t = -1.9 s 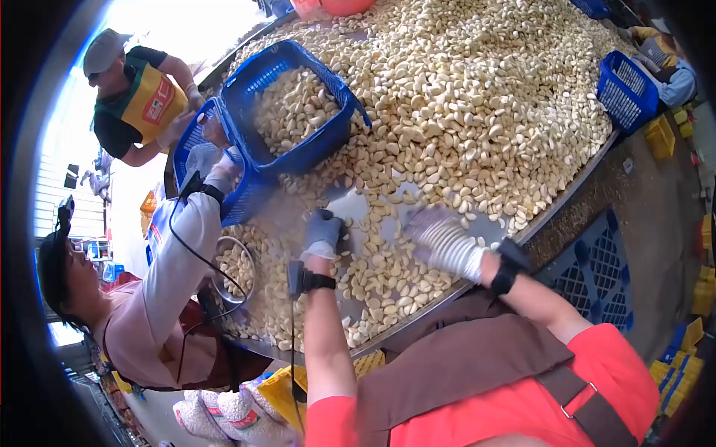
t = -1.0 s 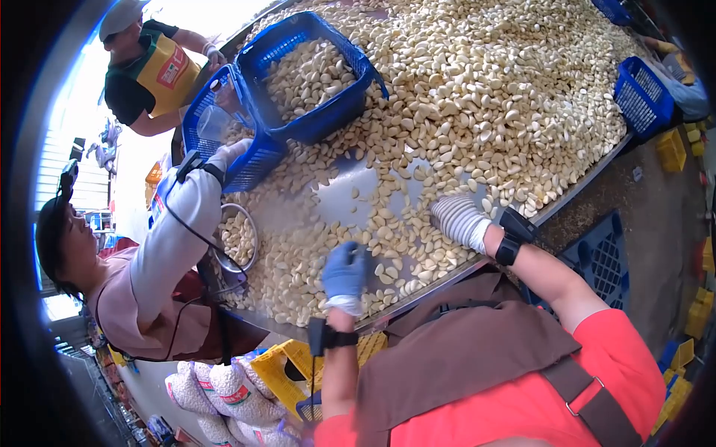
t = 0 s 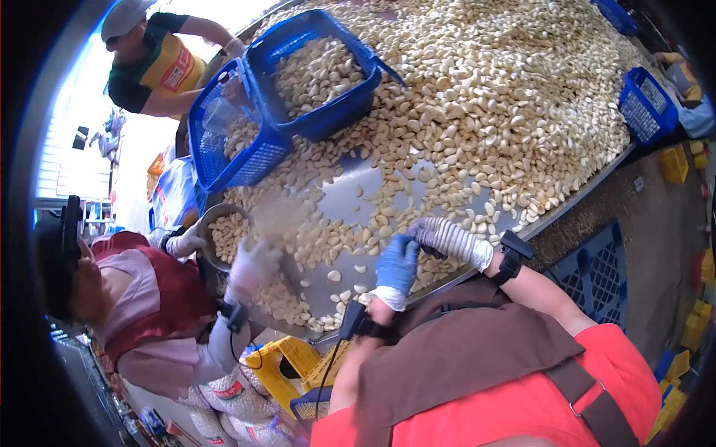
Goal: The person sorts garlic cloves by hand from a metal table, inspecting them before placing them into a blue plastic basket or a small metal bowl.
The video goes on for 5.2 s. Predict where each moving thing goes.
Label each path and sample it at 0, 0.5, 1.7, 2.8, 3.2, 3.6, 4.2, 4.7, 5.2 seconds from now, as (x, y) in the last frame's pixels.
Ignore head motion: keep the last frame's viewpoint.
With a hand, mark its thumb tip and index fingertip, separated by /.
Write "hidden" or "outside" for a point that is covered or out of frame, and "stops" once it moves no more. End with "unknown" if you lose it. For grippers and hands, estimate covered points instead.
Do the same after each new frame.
left hand: (414, 240)/(409, 240) (418, 222)/(429, 229) (409, 245)/(407, 243) (454, 251)/(448, 248) (461, 257)/(458, 251) (415, 268)/(405, 258) (415, 262)/(408, 249) (411, 252)/(403, 244) (358, 254)/(361, 243)
right hand: (410, 233)/(407, 238) (419, 223)/(419, 218) (450, 235)/(452, 225) (447, 239)/(445, 233) (488, 218)/(493, 213) (447, 218)/(447, 215) (466, 199)/(462, 205) (455, 242)/(456, 236) (462, 207)/(463, 204)

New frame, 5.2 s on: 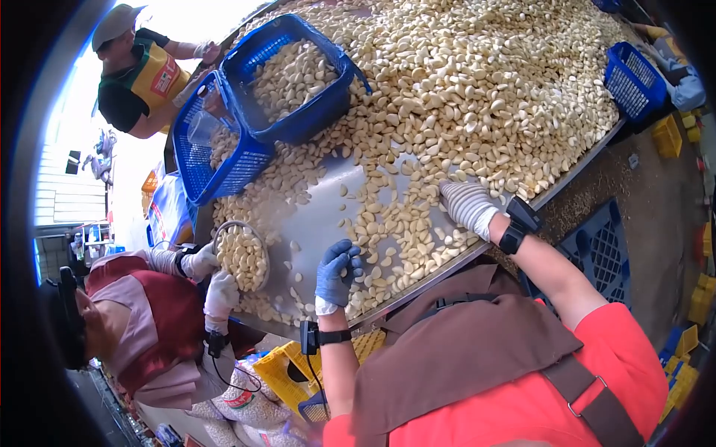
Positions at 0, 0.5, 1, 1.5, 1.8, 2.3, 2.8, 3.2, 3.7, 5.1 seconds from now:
left hand: (345, 253)/(348, 242) (363, 255)/(356, 244) (371, 246)/(378, 253) (423, 242)/(425, 253) (443, 247)/(436, 245) (445, 231)/(440, 214) (341, 243)/(324, 226) (447, 242)/(448, 223) (385, 208)/(378, 205) (382, 253)/(381, 255)
right hand: (448, 198)/(449, 194) (443, 200)/(449, 192) (457, 210)/(461, 204) (435, 254)/(438, 247) (453, 252)/(455, 250) (501, 222)/(507, 219) (458, 189)/(455, 189) (517, 226)/(519, 222) (469, 191)/(466, 180) (532, 241)/(534, 235)

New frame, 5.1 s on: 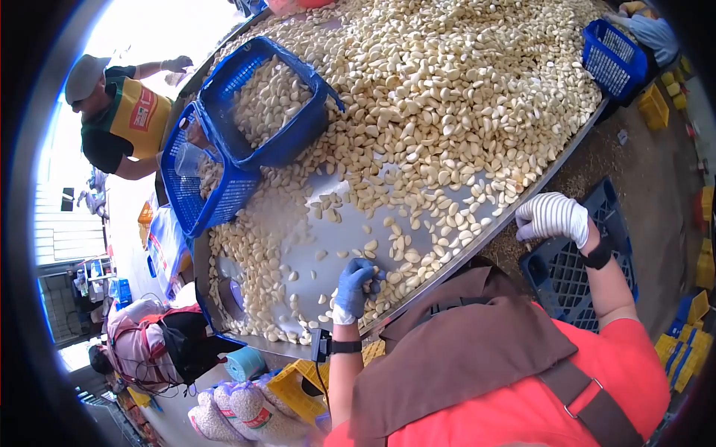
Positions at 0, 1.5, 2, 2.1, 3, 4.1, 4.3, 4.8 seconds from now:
left hand: (375, 267)/(374, 269) (355, 182)/(349, 183) (380, 164)/(370, 166) (380, 170)/(370, 169) (362, 207)/(371, 208) (415, 225)/(408, 214) (420, 229)/(415, 223) (417, 280)/(418, 271)
right hand: (523, 238)/(525, 232) (404, 201)/(409, 192) (412, 197)/(410, 195) (411, 199)/(409, 196) (428, 195)/(432, 198) (404, 220)/(404, 220) (403, 213)/(406, 211) (505, 236)/(505, 234)

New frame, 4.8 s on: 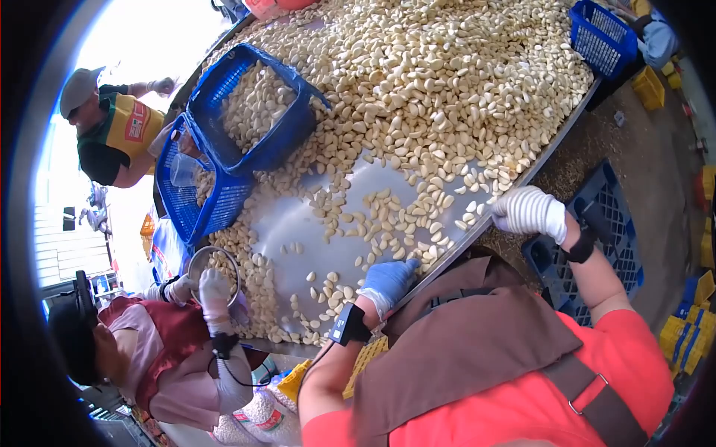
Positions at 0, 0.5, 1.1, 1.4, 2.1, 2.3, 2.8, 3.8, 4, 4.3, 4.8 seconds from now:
handful of garlic cloves: hidden hidden (380, 268) (316, 281) (367, 261) (372, 257) (345, 272) hidden hidden hidden hidden
left hand: (412, 274)/(413, 265) (342, 253)/(336, 252) (379, 245)/(389, 250) (315, 260)/(318, 259) (354, 243)/(365, 238) (359, 242)/(370, 236) (324, 262)/(336, 251) (227, 139)/(235, 132) (384, 143)/(370, 125) (351, 181)/(336, 169) (395, 233)/(380, 217)
right hand: (499, 225)/(499, 222) (386, 217)/(374, 202) (366, 199)/(362, 196) (377, 201)/(364, 195) (383, 207)/(384, 195) (362, 217)/(365, 214) (414, 250)/(404, 248) (368, 226)/(363, 223) (391, 224)/(383, 218) (413, 132)/(411, 130) (391, 233)/(389, 230)

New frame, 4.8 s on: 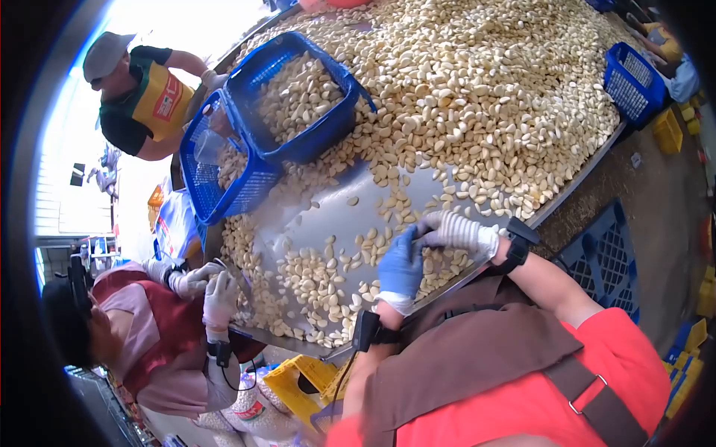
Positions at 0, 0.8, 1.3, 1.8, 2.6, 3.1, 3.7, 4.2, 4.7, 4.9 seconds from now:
left hand: (423, 245)/(411, 227) (383, 237)/(376, 223) (377, 245)/(374, 247) (508, 263)/(511, 244) (396, 283)/(393, 283) (406, 198)/(403, 189) (409, 200)/(404, 198) (427, 195)/(436, 196) (349, 172)/(347, 179) (376, 168)/(369, 164)
right hand: (420, 244)/(417, 241) (481, 253)/(481, 252) (456, 245)/(459, 241) (509, 193)/(509, 190) (461, 184)/(458, 179) (484, 181)/(474, 171) (455, 214)/(457, 213) (434, 213)/(431, 201) (465, 171)/(464, 166) (456, 176)/(454, 169)

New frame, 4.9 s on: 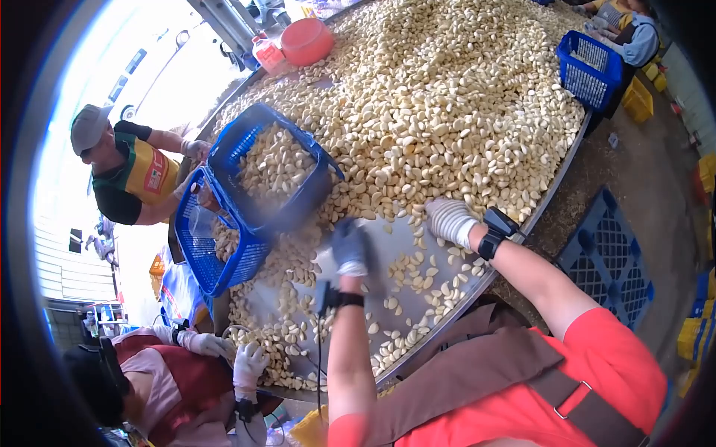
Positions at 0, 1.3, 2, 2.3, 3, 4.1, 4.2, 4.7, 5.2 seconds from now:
left hand: (358, 225)/(351, 221) (406, 236)/(410, 231) (374, 253)/(386, 250) (386, 254)/(392, 248) (347, 241)/(345, 238) (338, 238)/(335, 238) (346, 242)/(350, 246) (309, 270)/(308, 272) (318, 279)/(314, 284)
right hand: (433, 218)/(430, 211) (412, 177)/(409, 174) (436, 232)/(435, 228) (434, 266)/(435, 260) (414, 259)/(415, 246) (380, 239)/(381, 235) (375, 237)/(378, 237) (342, 246)/(343, 243) (305, 246)/(307, 242)

